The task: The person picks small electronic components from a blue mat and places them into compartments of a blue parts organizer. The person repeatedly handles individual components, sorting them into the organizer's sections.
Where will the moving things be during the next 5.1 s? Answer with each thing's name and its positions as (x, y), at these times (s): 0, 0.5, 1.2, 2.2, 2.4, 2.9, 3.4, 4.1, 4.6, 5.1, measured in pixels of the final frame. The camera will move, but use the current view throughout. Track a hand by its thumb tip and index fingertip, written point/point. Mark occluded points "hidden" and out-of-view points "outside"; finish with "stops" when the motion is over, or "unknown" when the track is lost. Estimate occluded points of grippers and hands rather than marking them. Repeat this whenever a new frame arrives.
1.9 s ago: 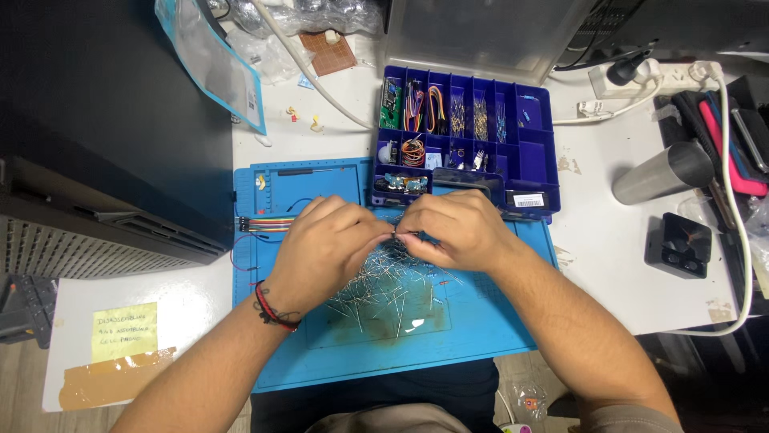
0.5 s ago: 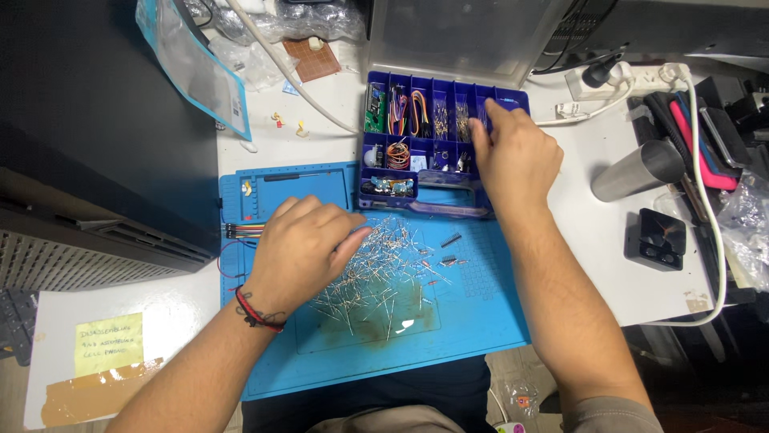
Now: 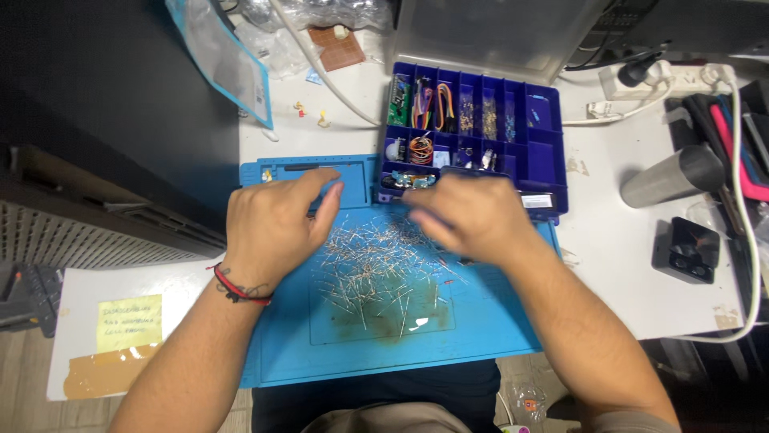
purple-blue jumper wire: hidden (324, 199) (342, 192) (362, 143) (341, 157) (282, 197) (365, 196) (367, 221) (398, 221) (398, 232)
left hand: (334, 189)/(331, 179) (319, 227)/(301, 216) (333, 205)/(325, 203) (306, 164)/(306, 159) (342, 199)/(347, 208) (297, 217)/(301, 194) (344, 207)/(371, 196) (365, 233)/(379, 219) (382, 237)/(408, 223) (389, 239)/(395, 226)
right hand: (414, 210)/(408, 199) (384, 252)/(368, 249) (381, 239)/(373, 233) (436, 181)/(436, 136) (456, 168)/(456, 133) (395, 241)/(380, 243) (432, 266)/(415, 264) (394, 232)/(390, 229) (406, 226)/(403, 223) (404, 234)/(403, 230)

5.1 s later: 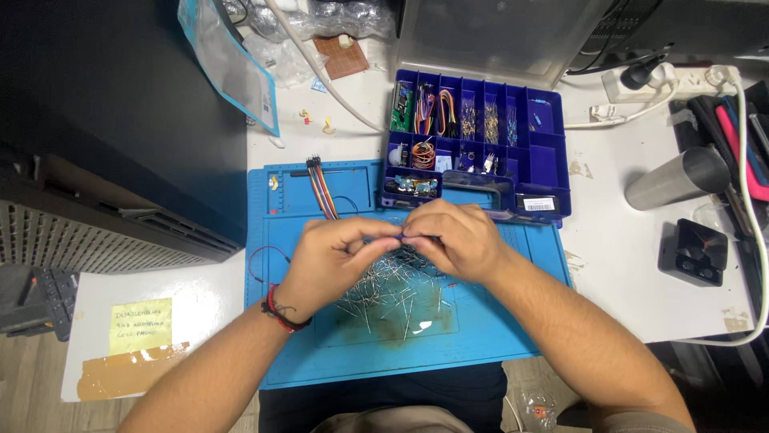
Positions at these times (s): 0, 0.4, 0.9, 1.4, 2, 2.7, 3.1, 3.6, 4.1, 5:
purple-blue jumper wire: (400, 235) (398, 231) (395, 225) (396, 222) (396, 223) (397, 225) (433, 167) (420, 148) (414, 156) hidden
red jumper wire: (256, 251) (256, 251) (256, 251) (256, 251) (256, 251) (256, 251) (256, 251) (256, 251) (262, 235) (269, 215)
left hand: (392, 242)/(397, 229) (386, 232)/(400, 229) (388, 229)/(394, 224) (385, 230)/(398, 226) (382, 228)/(395, 221) (382, 227)/(402, 218) (376, 221)/(382, 201) (370, 215)/(377, 204) (348, 204)/(355, 193) (262, 251)/(268, 257)
right hand: (406, 236)/(406, 233) (405, 230)/(404, 232) (403, 224)/(401, 226) (404, 213)/(396, 215) (400, 225)/(400, 215) (402, 219)/(401, 222) (443, 161)/(441, 159) (433, 150)/(429, 146) (423, 175)/(421, 166) (415, 184)/(416, 164)

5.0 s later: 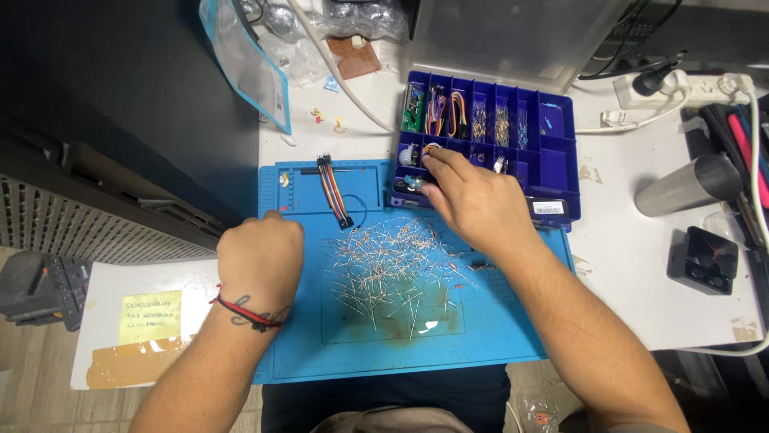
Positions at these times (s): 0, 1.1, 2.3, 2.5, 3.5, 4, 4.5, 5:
red jumper wire: (280, 210) (410, 215) (411, 224) (409, 223) (401, 217) (406, 233) (404, 238) (402, 226)
left hand: (272, 246)/(277, 253) (387, 230)/(395, 224) (398, 236)/(415, 231) (399, 235)/(414, 229) (394, 228)/(396, 220) (395, 236)/(399, 223) (399, 242)/(408, 233) (393, 229)/(403, 220)
right hand: (425, 184)/(428, 164) (427, 209)/(426, 204) (420, 222)/(416, 219) (417, 221)/(412, 218) (419, 222)/(402, 213) (408, 228)/(405, 227) (409, 235)/(404, 240) (401, 241)/(403, 222)

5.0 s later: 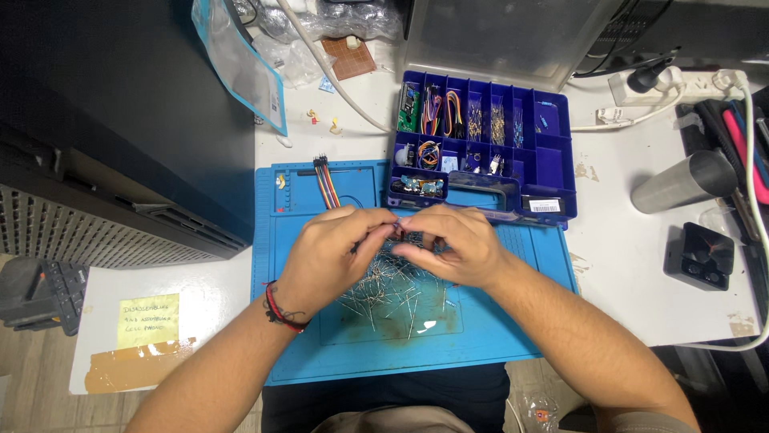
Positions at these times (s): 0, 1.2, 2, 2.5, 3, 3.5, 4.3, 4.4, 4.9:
multicolored ribbon jumper cable: (327, 188) (327, 188) (327, 188) (327, 188) (370, 187) (405, 207) (410, 234) (408, 232) (412, 237)
red jumper wire: (398, 227) (424, 155) (423, 152) (429, 153) (429, 153) (429, 153) (429, 153) (429, 153) hidden
left hand: (389, 230)/(399, 221) (380, 219)/(383, 204) (348, 206)/(350, 193) (346, 205)/(306, 197) (358, 202)/(358, 200) (398, 241)/(405, 216) (394, 235)/(404, 212) (391, 231)/(401, 212) (400, 242)/(413, 231)
right hand: (398, 241)/(399, 222) (435, 165)/(430, 159) (427, 171)/(422, 160) (423, 194)/(417, 186) (410, 225)/(405, 201) (394, 239)/(404, 186) (397, 243)/(401, 221) (399, 249)/(401, 219) (401, 243)/(397, 228)

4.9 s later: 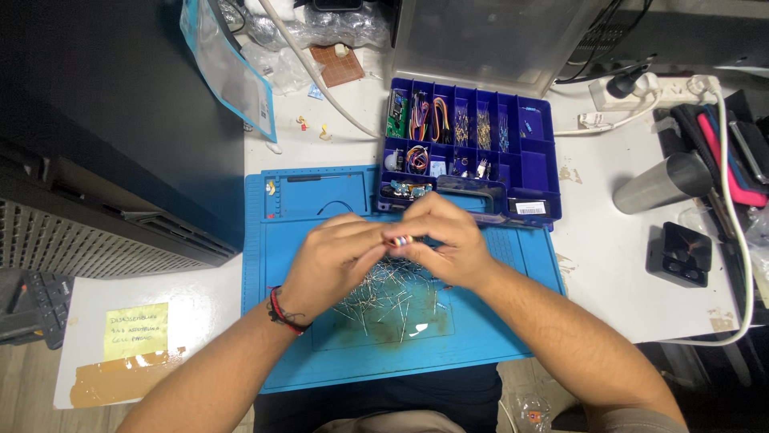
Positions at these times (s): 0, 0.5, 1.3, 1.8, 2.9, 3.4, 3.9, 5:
multicolored ribbon jumper cable: (401, 241) (453, 140) hidden hidden (441, 120) stops
dark blue jumper wire: (335, 202) hidden hidden hidden (346, 211) (356, 224) (368, 215) (385, 225)
left hand: (390, 247)/(402, 235) (385, 239)/(383, 207) (372, 228)/(373, 212) (373, 224)/(373, 212) (334, 211)/(336, 207) (340, 209)/(345, 208) (366, 220)/(368, 210) (384, 236)/(385, 220)
right hand: (390, 247)/(387, 232) (463, 147)/(456, 140) (451, 110)/(449, 107) (446, 127)/(445, 116) (413, 208)/(401, 209) (405, 219)/(395, 218) (395, 225)/(383, 227) (397, 240)/(386, 240)

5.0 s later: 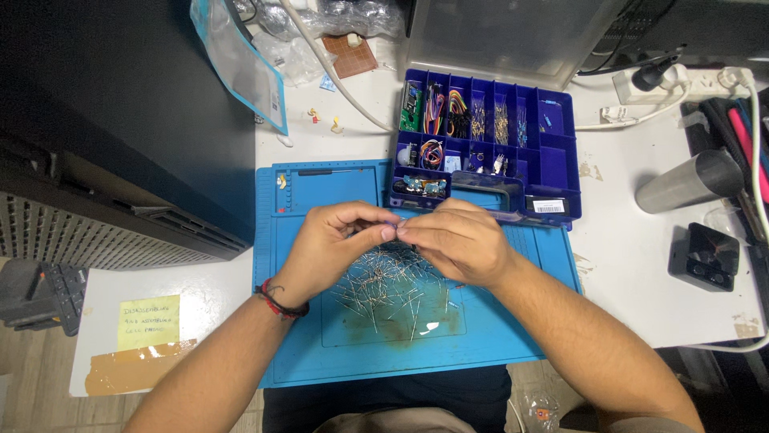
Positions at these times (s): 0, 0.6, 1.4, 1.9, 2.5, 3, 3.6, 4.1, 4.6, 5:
dark blue jumper wire: (396, 225) (398, 226) (409, 235) (412, 235) (399, 224) (444, 147) (429, 155) stops
left hand: (394, 233)/(396, 217) (389, 226)/(396, 222) (399, 245)/(401, 232) (402, 248)/(410, 227) (390, 231)/(408, 219) (393, 222)/(391, 199) (384, 217)/(388, 203) (381, 215)/(385, 204) (377, 210)/(380, 201) (362, 243)/(360, 241)
right hand: (408, 239)/(397, 238) (400, 227)/(403, 229) (400, 246)/(399, 219) (404, 246)/(414, 236) (404, 225)/(402, 220) (454, 151)/(452, 149) (447, 162)/(436, 156) (449, 176)/(437, 144) (430, 183)/(429, 164) (435, 190)/(428, 174)

